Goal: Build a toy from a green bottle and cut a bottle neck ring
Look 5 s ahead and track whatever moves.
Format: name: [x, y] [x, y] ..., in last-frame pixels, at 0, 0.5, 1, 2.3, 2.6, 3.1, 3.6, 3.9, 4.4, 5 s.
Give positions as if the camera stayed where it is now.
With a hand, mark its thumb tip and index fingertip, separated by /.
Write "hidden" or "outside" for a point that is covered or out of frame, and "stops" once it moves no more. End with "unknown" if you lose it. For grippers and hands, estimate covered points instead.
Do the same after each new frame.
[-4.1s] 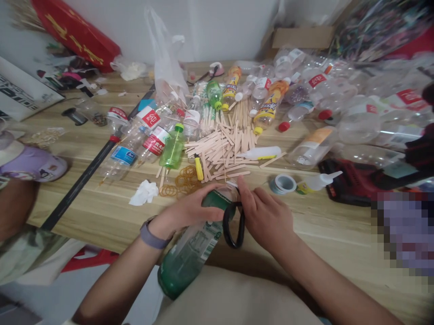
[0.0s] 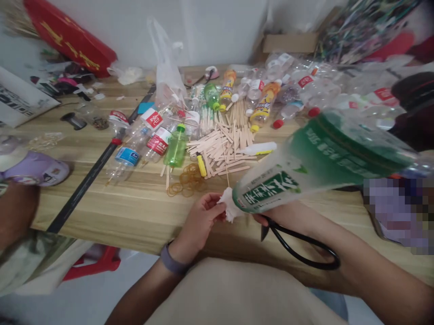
green-labelled plastic tea bottle: [305, 167] [319, 202] [332, 237] [221, 217] [220, 220] [213, 225] [213, 231] [211, 237] [217, 259] [212, 241]
black-handled scissors: [285, 237] [283, 199] [282, 172] [261, 207] [264, 201] [272, 191] [267, 219] [268, 224] [272, 220] [282, 234]
crumpled white tissue: [229, 204] [222, 215] [230, 209] [165, 200] stops
left hand: [226, 203]/[224, 198] [218, 213]/[224, 204] [232, 224]/[229, 202] [249, 192]/[253, 165] [250, 187]/[250, 173] [249, 196]/[243, 170] [255, 196]/[250, 174] [255, 197]/[249, 179] [270, 228]/[273, 216] [261, 205]/[252, 184]

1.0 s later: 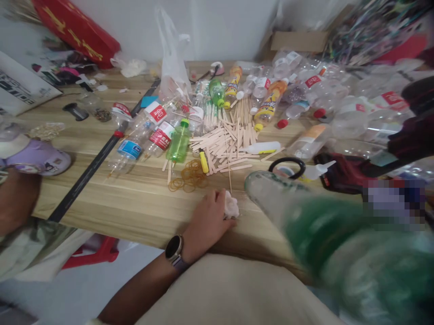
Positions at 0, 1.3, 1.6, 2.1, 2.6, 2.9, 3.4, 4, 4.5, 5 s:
green-labelled plastic tea bottle: [332, 237] [223, 213] [222, 216] [214, 221] [214, 226] [212, 232] [217, 253] [213, 236] [213, 237] [214, 242]
black-handled scissors: [285, 172] [263, 204] [267, 199] [275, 189] [269, 216] [270, 222] [274, 218] [284, 231] [273, 228] [267, 227]
crumpled white tissue: [231, 206] [166, 195] stops
left hand: [232, 220]/[230, 199] [253, 189]/[257, 163] [253, 185]/[254, 171] [251, 194]/[246, 167] [258, 193]/[253, 172] [258, 195]/[252, 177] [272, 225]/[274, 214] [264, 202]/[254, 182] [265, 203]/[254, 183] [263, 203]/[253, 185]
right hand: [255, 183]/[254, 178] [268, 183]/[257, 173] [267, 184]/[256, 170] [260, 185]/[254, 179] [270, 196]/[261, 170] [274, 194]/[264, 177] [277, 189]/[266, 170] [278, 207]/[268, 184] stops

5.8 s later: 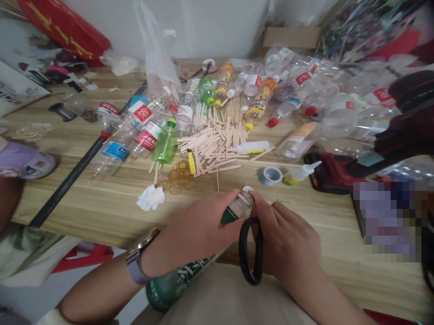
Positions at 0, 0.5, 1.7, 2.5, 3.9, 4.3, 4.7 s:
green-labelled plastic tea bottle: [192, 262] [192, 260] [191, 261] [193, 259] [194, 265] [194, 265] [231, 232]
black-handled scissors: [252, 237] [261, 255] [252, 249] [249, 248] [283, 255] [270, 253] [272, 262]
left hand: [252, 221]/[252, 201] [248, 218]/[240, 189] [250, 218]/[241, 190] [247, 225]/[242, 193] [244, 224]/[247, 203] [242, 227]/[247, 204] [244, 232]/[251, 209]
right hand: [262, 210]/[251, 193] [270, 219]/[261, 181] [262, 219]/[257, 179] [266, 219]/[248, 188] [256, 218]/[247, 192] [258, 218]/[247, 186] [267, 223]/[245, 197]

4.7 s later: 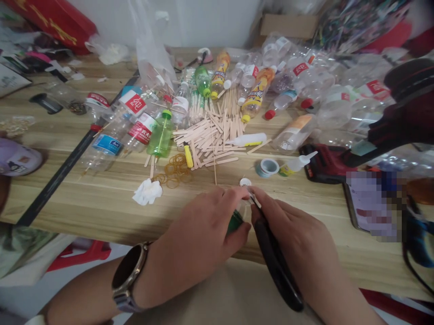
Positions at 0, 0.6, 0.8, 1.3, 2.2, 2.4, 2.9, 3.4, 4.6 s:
green-labelled plastic tea bottle: [231, 222] [187, 248] [188, 248] [187, 255] [182, 273] [177, 266] [180, 274] [178, 269] hidden
black-handled scissors: [271, 248] [287, 258] [285, 253] [262, 252] [276, 232] [318, 240] [274, 254] [277, 259] [265, 263]
left hand: [243, 222]/[250, 199] [245, 205]/[245, 205] [242, 203]/[234, 201] [242, 206]/[232, 207] [245, 236]/[247, 212] [238, 220]/[238, 195] [242, 227]/[242, 202] [240, 234]/[242, 207] unknown
right hand: [266, 212]/[244, 187] [255, 216]/[243, 207] [253, 208]/[242, 197] [253, 211]/[245, 203] [258, 197]/[253, 207] [272, 199]/[263, 179] [252, 214]/[242, 184] [255, 217]/[248, 199] [258, 225]/[250, 203]

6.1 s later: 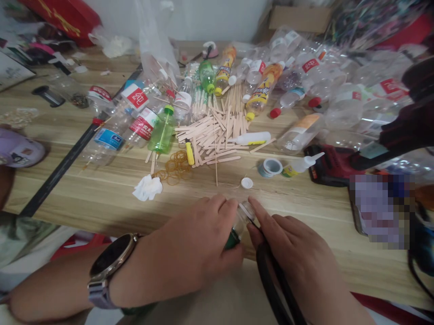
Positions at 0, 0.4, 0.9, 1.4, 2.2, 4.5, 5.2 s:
green-labelled plastic tea bottle: [183, 269] [236, 243] [224, 237] [186, 263] [187, 270] [232, 238] [236, 239]
black-handled scissors: [273, 271] [282, 274] [297, 279] [275, 271] [274, 277] [269, 274] [281, 278]
left hand: [244, 242]/[240, 231] [246, 253]/[242, 239] [236, 249]/[241, 225] [237, 243]/[241, 222] [238, 252]/[244, 227] [239, 239]/[240, 232] [236, 249]/[240, 233]
right hand: [258, 227]/[244, 195] [262, 224]/[253, 220] [266, 232]/[263, 193] [255, 229]/[250, 189] [260, 235]/[246, 203] [256, 229]/[247, 189] [259, 234]/[245, 212]

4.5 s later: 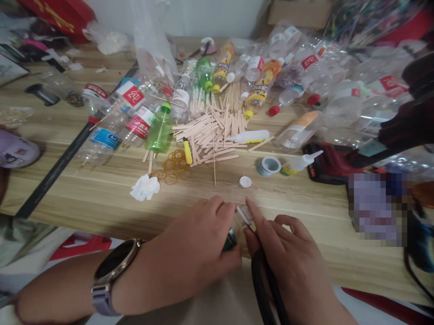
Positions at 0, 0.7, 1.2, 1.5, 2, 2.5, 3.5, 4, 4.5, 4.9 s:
green-labelled plastic tea bottle: [229, 237] [234, 239] [178, 238] [178, 235] [179, 248] [175, 248] [174, 258] [175, 258] [176, 262] [177, 265]
black-handled scissors: [266, 275] [278, 278] [287, 271] [286, 268] [281, 264] [262, 261] [262, 266] [259, 263] [273, 270] [263, 271]
left hand: [236, 239]/[237, 231] [234, 249]/[237, 232] [226, 237]/[232, 224] [226, 238]/[235, 226] [235, 252]/[233, 214] [235, 231]/[231, 203] [235, 238]/[234, 209] [234, 237]/[234, 212] unknown
right hand: [253, 229]/[244, 189] [257, 233]/[243, 212] [257, 226]/[250, 202] [243, 231]/[236, 219] [248, 221]/[237, 195] [245, 221]/[239, 184] [252, 228]/[243, 189] [250, 227]/[241, 189] [256, 225]/[241, 222] [252, 230]/[241, 195]

